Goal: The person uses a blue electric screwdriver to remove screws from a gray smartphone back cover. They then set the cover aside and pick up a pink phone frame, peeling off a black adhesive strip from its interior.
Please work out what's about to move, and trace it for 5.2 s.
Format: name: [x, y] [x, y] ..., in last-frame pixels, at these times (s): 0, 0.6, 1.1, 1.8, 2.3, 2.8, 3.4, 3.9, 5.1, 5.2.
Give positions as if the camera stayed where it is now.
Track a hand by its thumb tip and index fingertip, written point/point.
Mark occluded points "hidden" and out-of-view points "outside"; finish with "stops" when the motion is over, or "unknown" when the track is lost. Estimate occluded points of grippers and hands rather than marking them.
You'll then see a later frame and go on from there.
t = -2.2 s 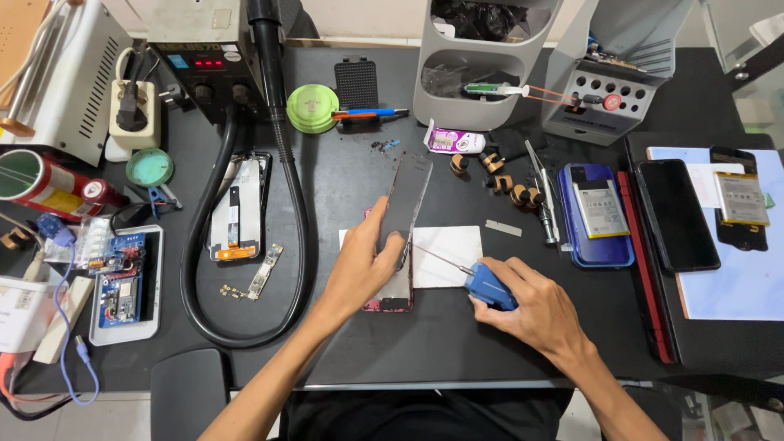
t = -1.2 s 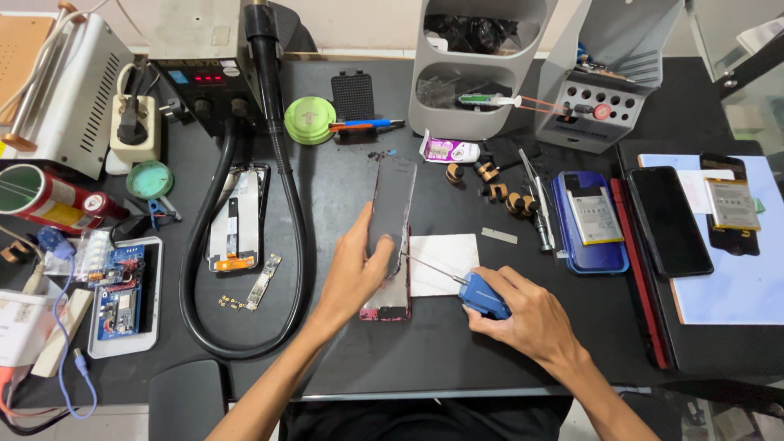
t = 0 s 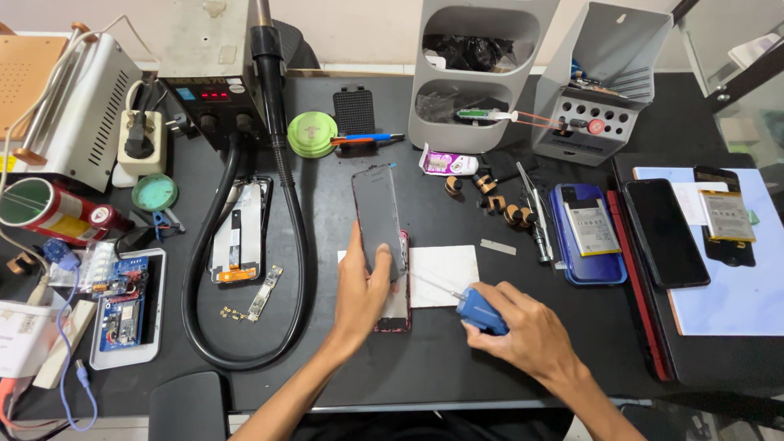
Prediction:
gray phone back cover: [379, 222] [422, 224] [416, 258] [394, 266] [388, 277] [378, 254] [415, 263] [418, 268] [494, 402] [492, 399]
blue electric screwdriver: [481, 311] [563, 320] [562, 346] [553, 361] [553, 374] [560, 373] [539, 377] [546, 380] [553, 396] [551, 394]
left hand: [381, 244]/[375, 209] [445, 251]/[430, 217] [448, 277]/[443, 224] [425, 291]/[418, 236] [421, 297]/[416, 241] [394, 281]/[413, 232] [407, 291]/[399, 309] [413, 293]/[414, 303] [476, 262]/[476, 270] [473, 258]/[473, 266]
right hand: [465, 326]/[471, 284] [543, 333]/[557, 286] [540, 361]/[554, 311] [525, 378]/[539, 330] [527, 391]/[542, 342] [534, 387]/[545, 332] [520, 400]/[525, 339] [526, 402]/[534, 344] [531, 398]/[497, 360] [528, 400]/[496, 359]

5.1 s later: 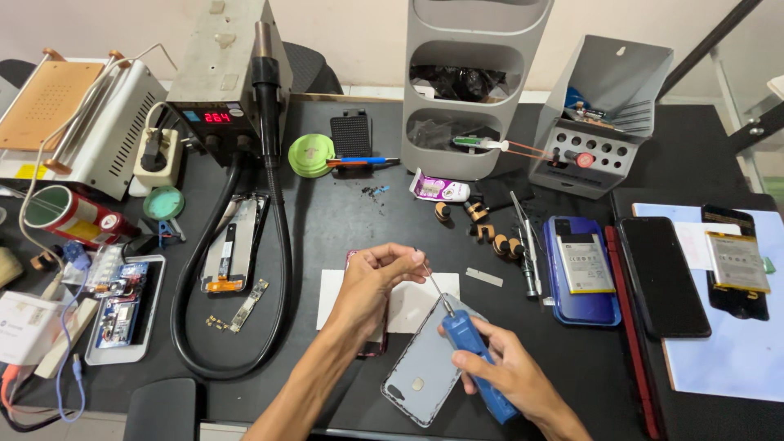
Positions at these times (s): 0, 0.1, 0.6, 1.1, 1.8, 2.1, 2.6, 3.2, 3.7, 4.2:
gray phone back cover: [431, 360] [430, 358] [430, 353] [435, 363] [449, 357] [456, 343] [383, 197] [380, 226] [379, 226] [371, 224]
blue electric screwdriver: [475, 359] [474, 357] [477, 347] [479, 355] [493, 352] [502, 342] [489, 318] [471, 339] [464, 338] [461, 339]
left hand: [418, 254]/[421, 261] [417, 251]/[419, 258] [416, 233]/[419, 235] [336, 177]/[343, 183] [373, 222]/[370, 223] [461, 339]/[469, 297] [369, 183]/[403, 178] [355, 205]/[395, 219] [354, 207]/[390, 219] [345, 207]/[384, 215]
right hand: [455, 356]/[441, 333] [452, 357]/[440, 332] [455, 345]/[443, 322] [460, 353]/[445, 333] [480, 347]/[461, 330] [499, 329]/[476, 319] [490, 299]/[468, 290] [450, 351]/[462, 314] [448, 350]/[458, 311] [444, 351]/[455, 313]

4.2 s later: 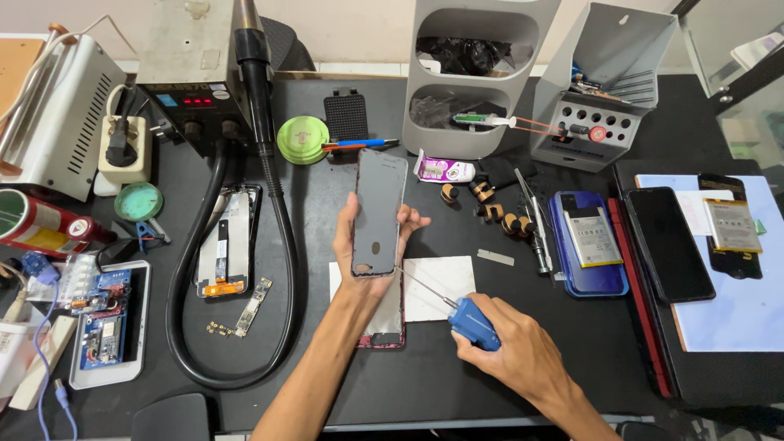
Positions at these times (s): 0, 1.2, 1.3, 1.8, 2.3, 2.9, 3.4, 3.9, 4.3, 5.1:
gray phone back cover: [379, 213] [359, 212] stops
blue electric screwdriver: [474, 323] [463, 329] [463, 330] [463, 330] [456, 329] [460, 329] [478, 314] [479, 313] [476, 316] [474, 319]
left hand: [350, 196]/[392, 203] [324, 200]/[375, 200] [322, 200]/[375, 198] [316, 201]/[378, 195] [325, 201]/[379, 199] [324, 201]/[377, 191] [358, 204]/[383, 181] [358, 214]/[391, 175] unknown
right hand: [458, 337]/[466, 298] [446, 344]/[453, 305] [444, 345]/[453, 307] [445, 344]/[455, 311] [438, 342]/[445, 317] [443, 339]/[451, 316] [461, 325]/[473, 287] [461, 327]/[472, 291] [458, 329]/[468, 295] [456, 332]/[464, 297]

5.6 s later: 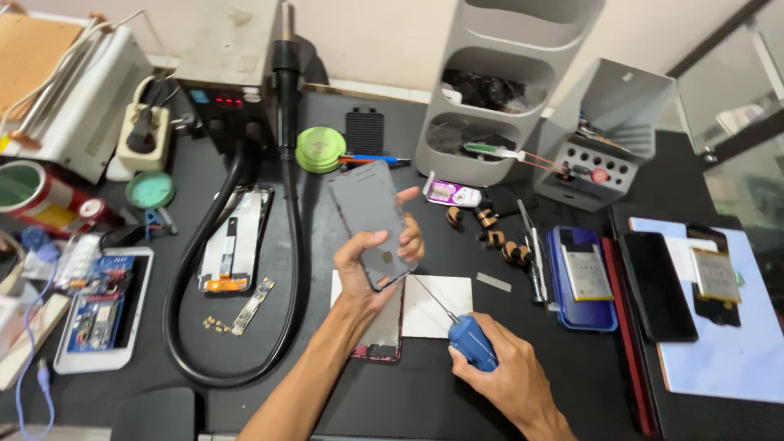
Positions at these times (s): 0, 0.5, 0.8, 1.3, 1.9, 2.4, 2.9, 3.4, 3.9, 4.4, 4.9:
gray phone back cover: [374, 224] [374, 226] [370, 224] [371, 228] [387, 232] [400, 239] [395, 236] [395, 235] [400, 238] stops
left hand: [380, 235]/[415, 192] [379, 235]/[415, 195] [376, 235]/[411, 195] [371, 239]/[408, 198] [368, 212]/[428, 215] [380, 209]/[443, 230] [375, 206]/[441, 224] [376, 205]/[440, 224] [380, 208]/[446, 231] [385, 210]/[450, 233] [381, 208]/[447, 222]
right hand: [454, 352]/[467, 322] [453, 353]/[462, 323] [452, 353]/[464, 322] [449, 355]/[462, 327] [453, 361]/[461, 323] stops

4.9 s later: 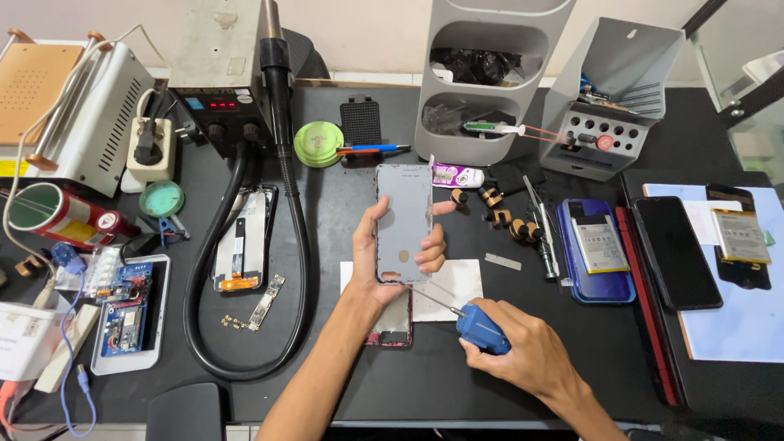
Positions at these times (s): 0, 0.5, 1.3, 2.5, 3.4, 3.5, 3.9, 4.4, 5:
gray phone back cover: [404, 224] [393, 220] [385, 219] [455, 312] [441, 326] [440, 327] [438, 327] [447, 311] [448, 326]
left hand: [381, 196]/[450, 204] [381, 204]/[433, 191] [377, 208]/[422, 184] [453, 259]/[458, 250] [411, 237]/[414, 238] [409, 236]/[410, 237] [408, 225]/[411, 225] [425, 203]/[425, 204] [341, 167]/[341, 178]
right hand: [468, 345]/[473, 305] [461, 345]/[469, 305] [457, 345]/[465, 307] [481, 323]/[466, 302] [456, 340]/[450, 320] [454, 339]/[448, 321] [459, 335]/[446, 307] [470, 315]/[456, 292] [469, 325]/[456, 305]

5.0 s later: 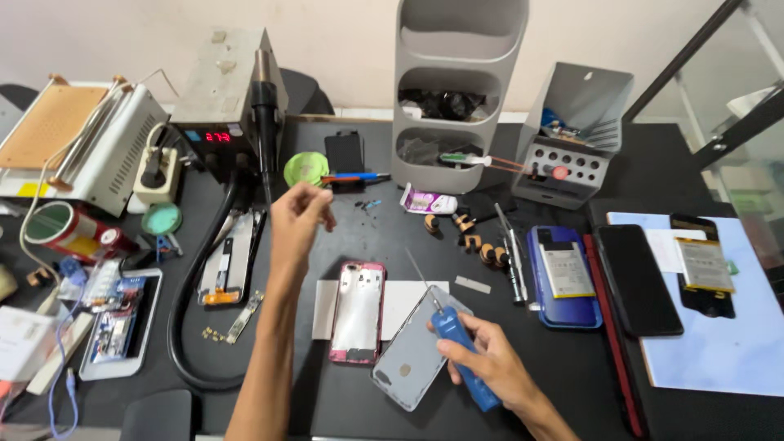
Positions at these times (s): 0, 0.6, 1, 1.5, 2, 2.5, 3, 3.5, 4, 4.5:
gray phone back cover: [420, 348] [426, 342] [426, 340] [390, 250] [361, 233] [360, 236] [358, 238] stops
blue electric screwdriver: [463, 354] [468, 349] [470, 350] [478, 338] [456, 340] [469, 333] [453, 345] [449, 350] [442, 353] [443, 353]
left hand: [326, 193]/[325, 204] [356, 213]/[340, 233] [407, 293]/[413, 286] [381, 244]/[395, 240] [353, 227]/[378, 204] [355, 230]/[375, 198] [354, 232]/[374, 199] [353, 233]/[373, 199] [345, 234]/[370, 199] [346, 234]/[370, 200]
right hand: [440, 346]/[430, 328] [449, 339]/[438, 325] [452, 340]/[438, 325] [459, 332]/[454, 308] [440, 353]/[449, 314] [452, 347]/[462, 310] [438, 359]/[445, 320] [434, 363]/[442, 327] [427, 367]/[436, 330] [428, 367]/[437, 329]

